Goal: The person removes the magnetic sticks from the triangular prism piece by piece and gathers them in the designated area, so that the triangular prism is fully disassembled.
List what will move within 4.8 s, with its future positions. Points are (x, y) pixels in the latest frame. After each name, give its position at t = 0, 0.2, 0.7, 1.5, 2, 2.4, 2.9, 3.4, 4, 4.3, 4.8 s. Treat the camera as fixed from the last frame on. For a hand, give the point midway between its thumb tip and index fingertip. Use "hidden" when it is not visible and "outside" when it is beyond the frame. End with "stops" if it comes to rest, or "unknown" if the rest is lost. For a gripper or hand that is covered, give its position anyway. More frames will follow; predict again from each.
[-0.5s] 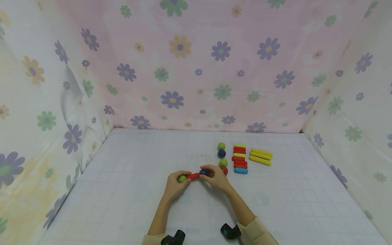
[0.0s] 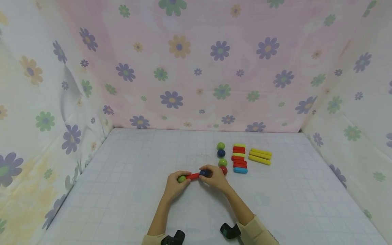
dark blue magnetic ball: (203, 174) (205, 174) (209, 173) (226, 181) (225, 182) (224, 181) (224, 179) stops
right hand: (203, 175) (204, 175) (209, 173) (228, 183) (228, 184) (228, 183) (228, 180) (228, 180) (220, 179) (210, 179) (201, 180)

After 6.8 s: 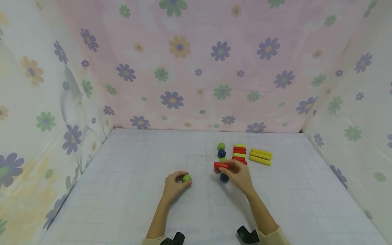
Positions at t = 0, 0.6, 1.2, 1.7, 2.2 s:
red magnetic stick: (221, 165) (243, 174) stops
green magnetic ball: (186, 179) (187, 179) (187, 179) (187, 179) (193, 170)
left hand: (194, 179) (194, 179) (194, 179) (194, 179) (200, 170)
right hand: (226, 167) (248, 174) (249, 176) (251, 175) (251, 169)

